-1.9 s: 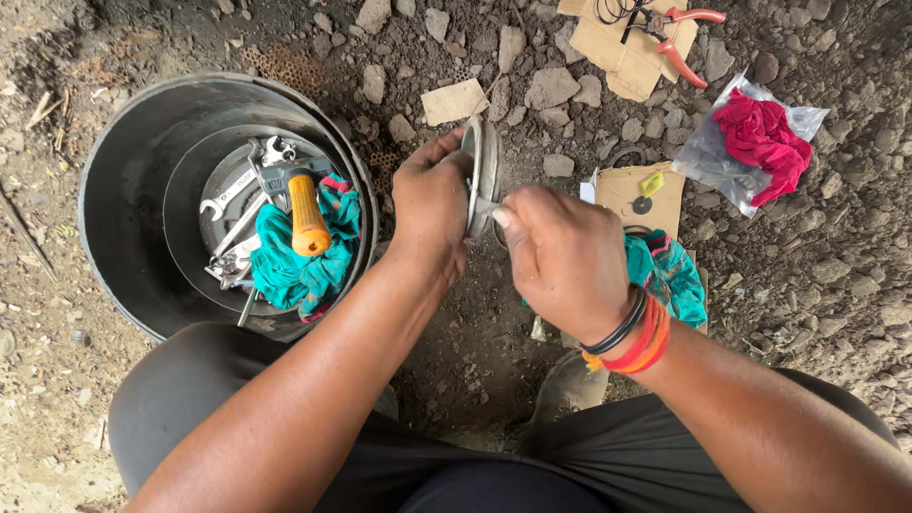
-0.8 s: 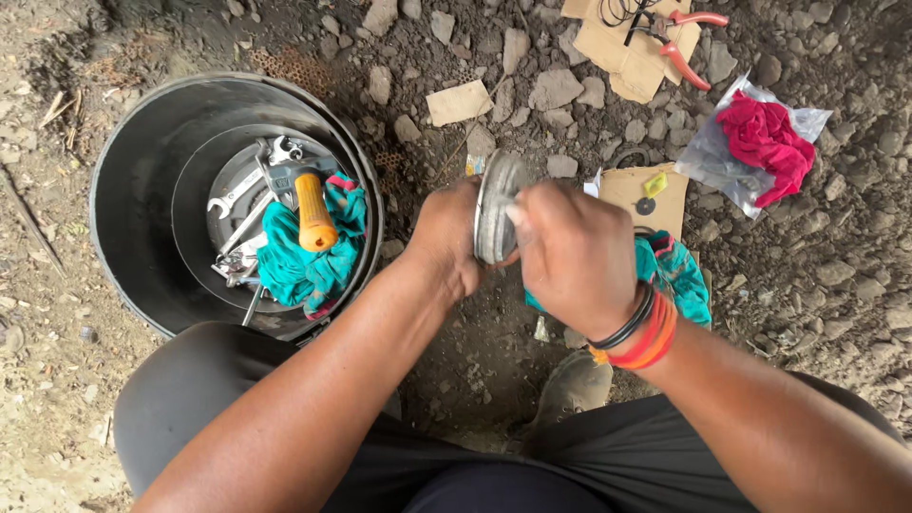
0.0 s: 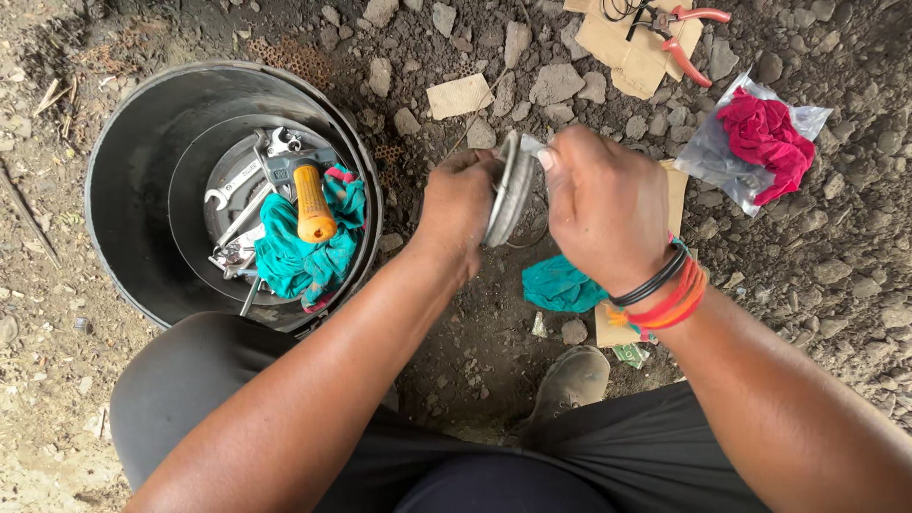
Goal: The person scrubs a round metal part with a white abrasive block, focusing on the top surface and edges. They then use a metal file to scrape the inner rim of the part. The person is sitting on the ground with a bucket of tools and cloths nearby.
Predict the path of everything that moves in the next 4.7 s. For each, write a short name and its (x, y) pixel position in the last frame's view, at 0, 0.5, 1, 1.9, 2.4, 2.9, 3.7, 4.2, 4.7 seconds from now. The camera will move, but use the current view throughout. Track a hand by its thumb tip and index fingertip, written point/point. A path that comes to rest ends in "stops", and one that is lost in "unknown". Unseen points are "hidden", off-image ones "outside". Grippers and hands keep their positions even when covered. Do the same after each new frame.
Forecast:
round metal part: (510, 190) (504, 190) (515, 181) (508, 180) (501, 184) (503, 195) (503, 187) (509, 191) (488, 159)
small flat metal file: (534, 147) (533, 155) (536, 148) (535, 152) (527, 154) (534, 162) (527, 156) (534, 160) (484, 223)
left hand: (492, 160)/(511, 164) (486, 170)/(514, 168) (507, 148)/(518, 160) (493, 157)/(502, 165) (491, 163)/(503, 168) (492, 177)/(507, 182) (491, 168)/(504, 175) (493, 170)/(506, 177) (474, 145)/(492, 160)
right hand: (546, 160)/(561, 166) (544, 166)/(559, 174) (548, 152)/(557, 160) (544, 169)/(554, 178) (536, 169)/(550, 179) (541, 176)/(557, 181) (535, 174)/(550, 180) (543, 171)/(561, 179) (497, 231)/(514, 232)

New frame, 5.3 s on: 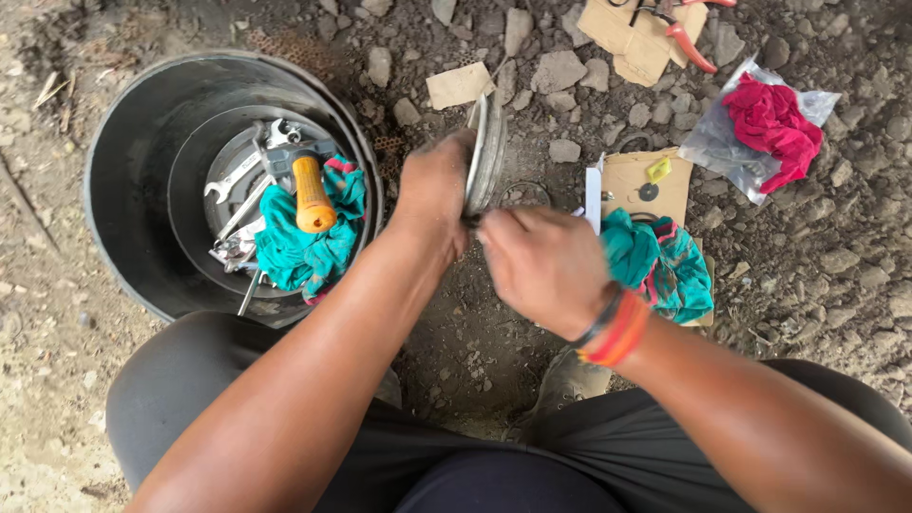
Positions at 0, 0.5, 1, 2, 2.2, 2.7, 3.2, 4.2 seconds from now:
round metal part: (483, 154) (492, 171) (515, 155) (497, 167) (489, 164) (508, 162) (492, 176) (491, 171)
small flat metal file: (473, 221) (490, 220) (539, 147) (526, 152) (488, 215) (534, 140) (515, 172) (500, 190)
left hand: (470, 134)/(487, 138) (480, 148)/(505, 153) (513, 145)/(505, 120) (483, 133)/(499, 153) (472, 131)/(495, 157) (497, 133)/(501, 158) (486, 153)/(490, 160) (482, 153)/(499, 167)
right hand: (491, 222)/(502, 225) (500, 215)/(513, 216) (550, 154)/(560, 160) (527, 168)/(539, 179) (499, 209)/(515, 216) (543, 148)/(557, 154) (527, 182)/(551, 193) (517, 190)/(535, 198)

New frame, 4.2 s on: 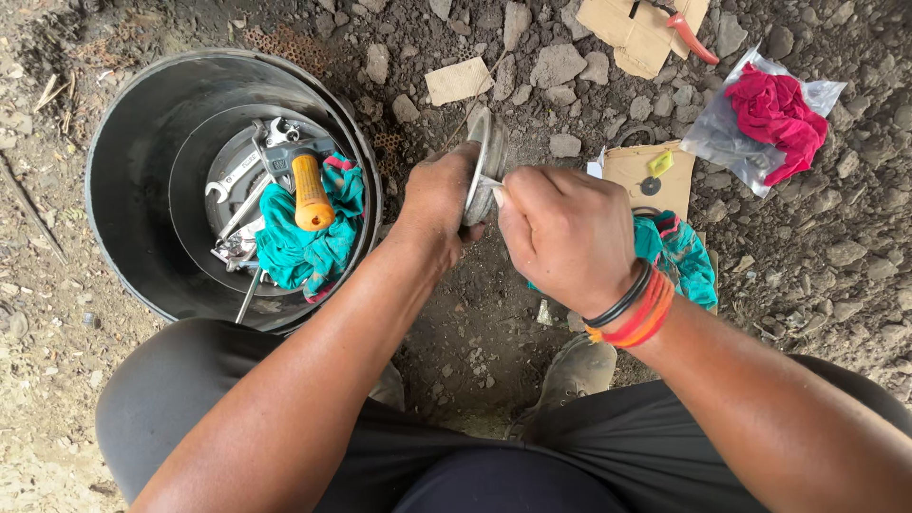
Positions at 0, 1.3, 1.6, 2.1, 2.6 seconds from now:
round metal part: (484, 165) (481, 167) (507, 151) (494, 165) (489, 165)
small flat metal file: (492, 184) (494, 171) (531, 123) (524, 131) (492, 177)
left hand: (475, 147)/(493, 161) (474, 143)/(491, 161) (498, 124)/(497, 160) (486, 137)/(496, 169) (477, 145)/(494, 164)
right hand: (508, 183)/(527, 191) (510, 180)/(526, 183) (539, 130)/(552, 137) (535, 137)/(554, 148) (513, 179)/(528, 184)

